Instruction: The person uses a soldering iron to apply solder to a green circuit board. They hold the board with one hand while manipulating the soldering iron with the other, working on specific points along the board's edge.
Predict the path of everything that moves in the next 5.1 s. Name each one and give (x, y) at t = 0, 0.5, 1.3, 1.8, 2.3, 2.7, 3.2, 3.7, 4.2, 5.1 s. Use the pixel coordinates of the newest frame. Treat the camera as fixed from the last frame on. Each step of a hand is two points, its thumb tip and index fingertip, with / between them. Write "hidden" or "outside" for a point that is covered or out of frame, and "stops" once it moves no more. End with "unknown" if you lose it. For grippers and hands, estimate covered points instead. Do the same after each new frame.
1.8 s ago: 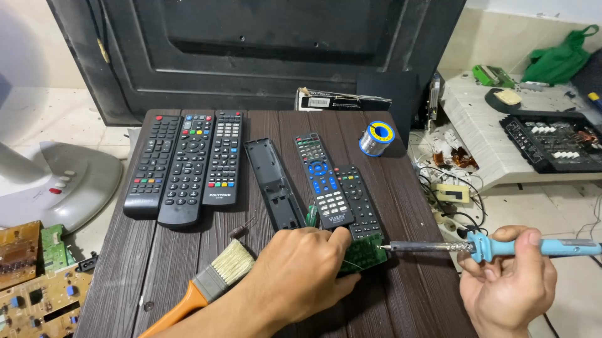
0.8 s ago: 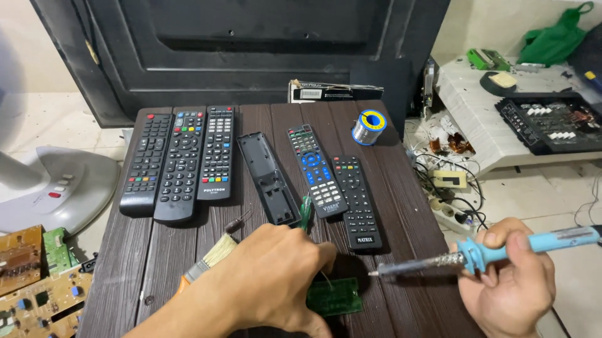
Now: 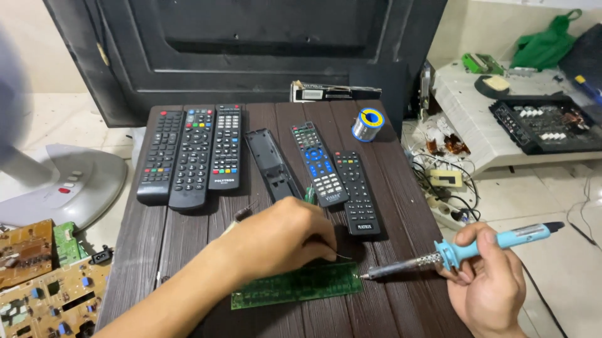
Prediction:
short piece of solder wire: (343, 257) (346, 263) (351, 269) (353, 270) (352, 270) (353, 273) (352, 272) (352, 266) (345, 267) (338, 280)
left hand: (332, 255)/(328, 253) (336, 258)/(338, 258) (344, 260)/(339, 259) (345, 264)/(339, 260) (344, 262)/(339, 261) (342, 269)/(341, 265) (342, 269)/(339, 263) (337, 256)/(340, 261) (332, 252)/(332, 257) (324, 267)/(328, 270)

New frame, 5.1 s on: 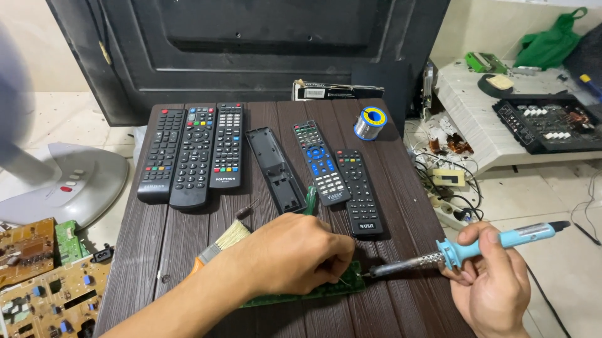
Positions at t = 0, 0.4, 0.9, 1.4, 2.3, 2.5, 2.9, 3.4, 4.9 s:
long green circuit board: (312, 293) (312, 293) (312, 293) (312, 293) (312, 293) (312, 293) (312, 293) (325, 280) (328, 279)
left hand: (325, 266)/(330, 270) (323, 266)/(328, 272) (321, 266)/(326, 272) (321, 267)/(326, 272) (320, 268)/(325, 273) (321, 267)/(329, 273) (322, 251)/(340, 251) (322, 314)/(320, 260) (319, 296)/(322, 262)

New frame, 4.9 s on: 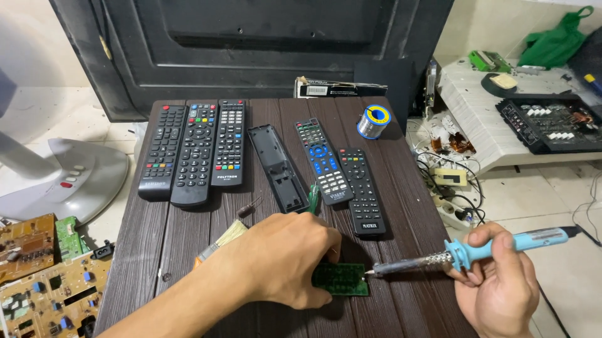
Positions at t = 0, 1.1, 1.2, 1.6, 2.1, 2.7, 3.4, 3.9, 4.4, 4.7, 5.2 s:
blue-handled soldering iron: (458, 255) (475, 224) (475, 225) (475, 224) (455, 182) (440, 167) (420, 198) (423, 203) (443, 218) (444, 218) (437, 214)
long green circuit board: (331, 279) (339, 226) (339, 227) (335, 227) (324, 239) stops
short piece of solder wire: hidden hidden hidden hidden hidden (308, 182) hidden hidden hidden (356, 287) (356, 287)
left hand: (322, 297)/(325, 262) (351, 244)/(332, 212) (350, 245)/(331, 212) (359, 246)/(330, 211) (318, 194)/(318, 200) (303, 181)/(305, 178) (273, 175)/(277, 175) (299, 185)/(298, 185) (371, 247)/(368, 242) (303, 199)/(284, 200) (265, 205)/(269, 199)
right hand: (501, 236)/(471, 245) (523, 224)/(494, 219) (523, 222)/(495, 219) (523, 222)/(495, 218) (491, 176)/(470, 179) (473, 159)/(453, 159) (450, 208)/(432, 205) (455, 212)/(431, 210) (479, 234)/(460, 223) (477, 232)/(459, 222) (469, 228)/(451, 218)

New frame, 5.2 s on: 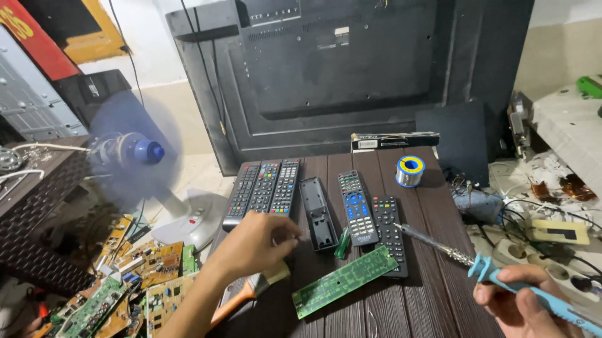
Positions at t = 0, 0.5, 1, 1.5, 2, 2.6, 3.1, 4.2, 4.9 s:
blue-handled soldering iron: (483, 269) (499, 280) (520, 307) (493, 326) (486, 324) (492, 329) outside outside (487, 333)
long green circuit board: (345, 282) (345, 282) (373, 263) (369, 265) stops
left hand: (293, 243)/(299, 239) (366, 291)/(365, 281) (363, 296)/(358, 283) (361, 303)/(345, 272) (359, 305)/(336, 273) (353, 302)/(330, 272) (352, 295)/(328, 270) (352, 292)/(328, 269) (354, 282)/(333, 263)
right hand: (523, 288)/(502, 275) (554, 304)/(530, 288) (587, 317)/(550, 321) outside/(522, 335) outside/(520, 334) outside/(522, 337) outside outside outside

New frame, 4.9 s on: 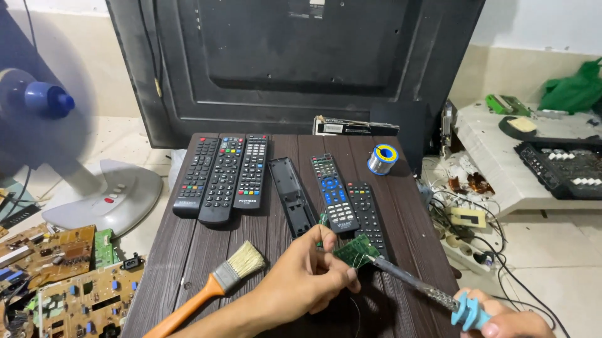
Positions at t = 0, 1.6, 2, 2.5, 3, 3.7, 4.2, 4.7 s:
blue-handled soldering iron: (468, 312) hidden (468, 300) (477, 299) (480, 288) (498, 297) (490, 295) (486, 324)
long green circuit board: (355, 253) (352, 255) (332, 273) (326, 280) (332, 269) (322, 233) (319, 235) (321, 254)
left hand: (352, 271)/(327, 251) (337, 267)/(337, 257) (329, 245)/(330, 238) (288, 255)/(287, 243) (321, 282)/(297, 264) (314, 269)/(336, 246) (332, 273)/(330, 246) (343, 282)/(341, 269)

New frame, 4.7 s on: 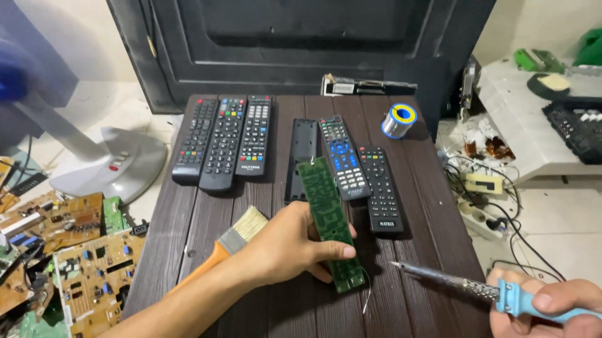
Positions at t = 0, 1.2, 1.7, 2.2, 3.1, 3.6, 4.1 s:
blue-handled soldering iron: (509, 298) (467, 299) (461, 296) (457, 295) (457, 293) (466, 296) (459, 303)
left hand: (354, 252)/(352, 239) (342, 259)/(340, 247) (343, 258)/(340, 245) (344, 257)/(339, 247) (342, 258)/(337, 247) stops
right hand: (585, 314)/(540, 310) (502, 293)/(485, 289) (497, 291)/(481, 290) (496, 290)/(476, 290) (494, 289)/(476, 289) (502, 288)/(483, 288) (500, 301)/(479, 303)

